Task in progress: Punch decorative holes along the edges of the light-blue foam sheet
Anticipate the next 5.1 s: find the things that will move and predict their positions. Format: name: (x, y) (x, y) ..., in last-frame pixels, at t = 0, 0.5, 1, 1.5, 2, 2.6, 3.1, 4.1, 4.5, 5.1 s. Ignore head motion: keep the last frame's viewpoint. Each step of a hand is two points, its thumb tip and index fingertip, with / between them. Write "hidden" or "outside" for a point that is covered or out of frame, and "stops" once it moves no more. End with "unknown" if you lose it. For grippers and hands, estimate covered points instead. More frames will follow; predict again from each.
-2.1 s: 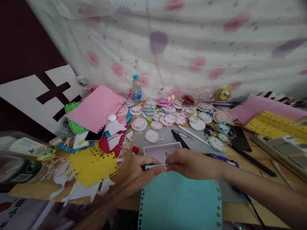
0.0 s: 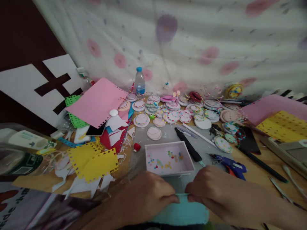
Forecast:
light-blue foam sheet: (182, 210) (161, 205) (166, 205) (170, 205) (181, 177) (178, 172) (176, 172) (179, 176) (176, 173) (174, 173)
small red craft punch: (137, 147) (137, 147) (136, 146) (136, 144) (167, 139) (161, 138) (160, 138) (158, 133) (159, 134) (159, 140)
left hand: (180, 202)/(170, 209) (137, 194)/(132, 208) unknown
right hand: (190, 199)/(197, 212) (185, 160)/(178, 163) (133, 155)/(132, 146) (132, 145)/(135, 144) (165, 135)/(163, 142) (159, 132)/(155, 139) (158, 133)/(154, 138) (157, 129)/(154, 136) (158, 127)/(153, 134) (157, 136)/(155, 141)

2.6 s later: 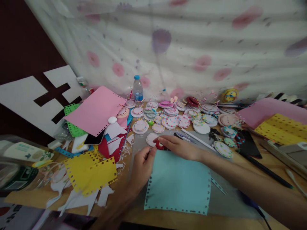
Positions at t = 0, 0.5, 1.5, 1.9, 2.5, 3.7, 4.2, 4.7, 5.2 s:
light-blue foam sheet: (178, 181) (177, 181) (180, 186) (177, 183) (175, 183) (186, 197) (189, 196) (185, 195) (185, 195)
small red craft punch: (161, 145) (159, 145) (157, 141) (158, 141) (159, 147) (166, 159) (163, 160) (162, 156) (161, 157)
left hand: (157, 148)/(156, 158) (157, 145)/(153, 158) (154, 145)/(156, 151) (156, 145)/(156, 154) (152, 144)/(154, 153) (160, 162)/(159, 165) (161, 166)/(157, 161) (171, 168)/(165, 152) (168, 168)/(164, 152)
right hand: (158, 139)/(155, 146) (157, 141)/(154, 146) (155, 136)/(153, 143) (156, 135)/(152, 142) (156, 143)/(154, 149) (167, 176)/(167, 164) (164, 174)/(164, 165) (166, 166)/(165, 163) (163, 166)/(162, 164)

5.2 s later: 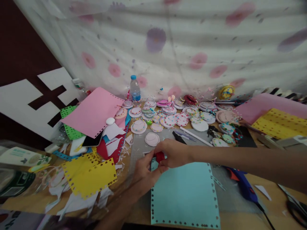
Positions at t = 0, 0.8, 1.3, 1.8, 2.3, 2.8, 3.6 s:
light-blue foam sheet: (185, 194) (182, 200) (175, 213) (175, 210) (168, 201) (167, 183) (179, 189)
small red craft punch: (160, 157) (162, 147) (168, 155) (169, 160) (171, 156) (156, 146) (162, 151)
left hand: (167, 167)/(162, 151) (163, 173)/(162, 164) (158, 183)/(160, 179) (158, 181)/(158, 181) (153, 172)/(152, 178) (148, 158)/(148, 164) (154, 153)/(157, 158)
right hand: (162, 165)/(161, 163) (159, 154)/(159, 154) (162, 153)/(161, 157) (158, 159)/(157, 160) (159, 150)/(157, 156) (154, 149)/(151, 146) (160, 155)/(156, 153)

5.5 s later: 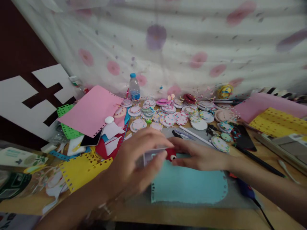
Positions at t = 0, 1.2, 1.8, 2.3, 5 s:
light-blue foam sheet: (188, 181) (192, 189) (203, 204) (199, 200) (186, 196)
small red craft punch: (171, 155) (165, 160) (167, 159) (166, 160) (163, 158)
right hand: (172, 163)/(161, 146) (170, 159)/(174, 166) (171, 158)/(175, 165) (171, 158)/(175, 165) (164, 172)/(164, 161)

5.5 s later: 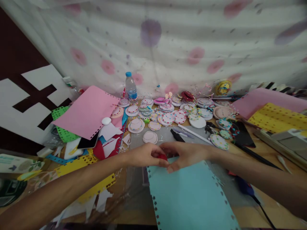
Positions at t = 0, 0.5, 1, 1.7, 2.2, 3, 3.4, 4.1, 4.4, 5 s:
light-blue foam sheet: (189, 197) (178, 183) (168, 186) (162, 196) (165, 194) (167, 196) (168, 201) (167, 201) (166, 205) (166, 198)
small red craft punch: (163, 158) (160, 154) (164, 152) (166, 161) (164, 160) (166, 159) (165, 162) (163, 162) (164, 165) (165, 159)
left hand: (169, 165)/(166, 165) (165, 145)/(159, 150) (152, 153)/(150, 150) (151, 156)/(151, 155) (151, 157)/(152, 156) (151, 159)/(153, 159) (164, 172)/(159, 154) (172, 181)/(168, 158) (171, 180)/(166, 162) (165, 177)/(164, 151)
right hand: (167, 174)/(157, 159) (162, 154)/(155, 149) (165, 158)/(161, 153) (166, 172)/(162, 165) (166, 174)/(165, 167) (165, 171)/(164, 164) (166, 174)/(167, 168) (164, 171)/(166, 169) (165, 172)/(171, 173) (164, 171)/(165, 166)

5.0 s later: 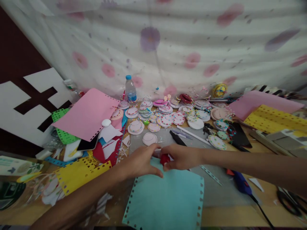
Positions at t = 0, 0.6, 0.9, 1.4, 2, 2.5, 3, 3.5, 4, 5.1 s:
light-blue foam sheet: (166, 198) (166, 216) (161, 220) (155, 213) (160, 207) (162, 206) (158, 201) (153, 196) hidden (164, 191)
small red craft punch: (165, 160) (165, 156) (169, 160) (172, 158) (171, 159) (175, 154) (170, 156) (169, 152) (184, 151) (168, 152)
left hand: (165, 177)/(164, 152) (156, 178)/(158, 172) (149, 179)/(152, 174) (146, 177)/(147, 170) (147, 166)/(149, 168) (147, 164)/(148, 164) (146, 170)/(148, 168) (141, 162)/(142, 163) unknown
right hand: (164, 171)/(165, 166) (164, 163)/(162, 161) (163, 158)/(166, 161) (163, 156)/(160, 162) (164, 157)/(161, 162) (168, 154)/(163, 159) (164, 155)/(160, 159) (164, 160)/(162, 164) (173, 158)/(175, 162) (169, 165)/(159, 151)

